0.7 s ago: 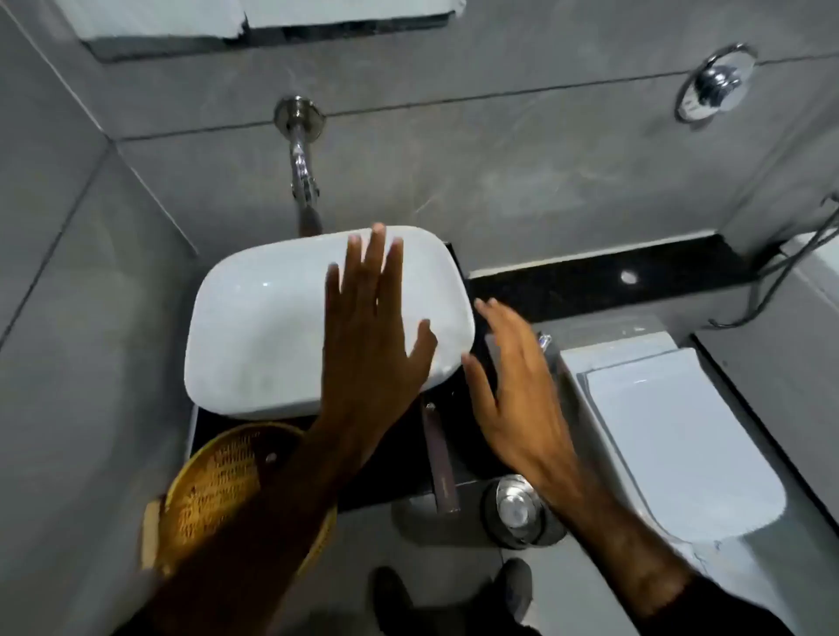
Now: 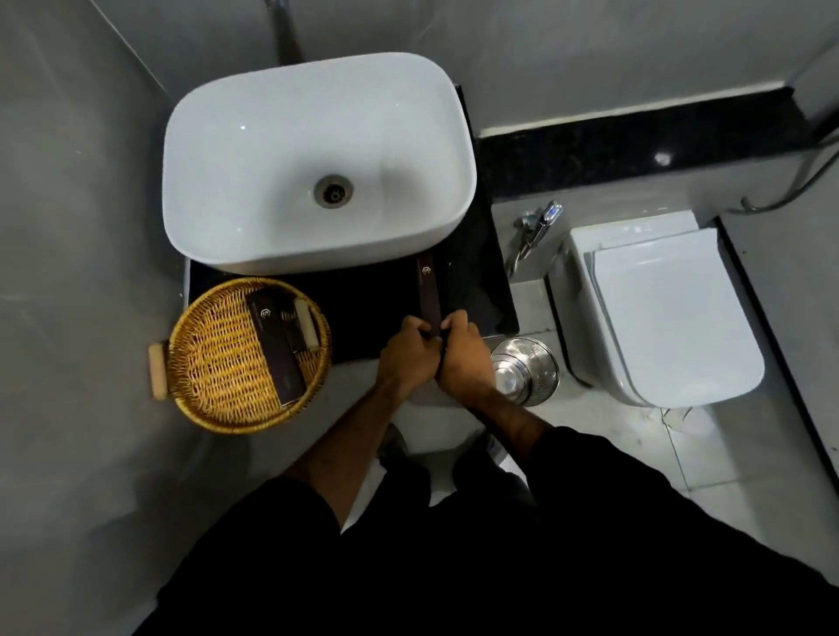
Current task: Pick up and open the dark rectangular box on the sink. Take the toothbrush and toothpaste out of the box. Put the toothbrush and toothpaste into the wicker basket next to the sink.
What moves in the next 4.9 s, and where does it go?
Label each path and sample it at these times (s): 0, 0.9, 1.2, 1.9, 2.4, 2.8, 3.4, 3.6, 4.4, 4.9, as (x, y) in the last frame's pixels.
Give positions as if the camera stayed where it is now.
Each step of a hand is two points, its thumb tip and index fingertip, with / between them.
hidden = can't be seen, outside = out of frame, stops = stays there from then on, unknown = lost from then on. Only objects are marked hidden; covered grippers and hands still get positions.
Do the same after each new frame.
long dark brown box: (430, 304) (467, 336) (501, 320) (464, 339) (609, 380) (514, 372) stops
white toothbrush: hidden hidden hidden hidden (419, 345) (416, 376) (430, 441) (398, 445) (252, 373) (247, 361)
small toothpaste tube with red cap: hidden hidden hidden hidden (423, 317) (419, 343) (381, 358) (368, 363) (223, 372) (196, 354)
left hand: (439, 339)/(427, 331) (419, 331)/(431, 338) (440, 328)/(451, 334) (441, 301)/(443, 306) (441, 302)/(435, 314) (435, 322)/(433, 335) (407, 314)/(418, 344) (340, 311)/(359, 342) (219, 353)/(216, 337) (194, 349)/(204, 345)
right hand: (438, 349)/(444, 332) (468, 375)/(506, 326) (486, 362)/(535, 287) (458, 436)/(472, 383) (562, 379)/(575, 372) (548, 407)/(584, 392) (412, 351)/(412, 365) (366, 393)/(371, 403) (250, 369)/(257, 367) (252, 365)/(266, 359)

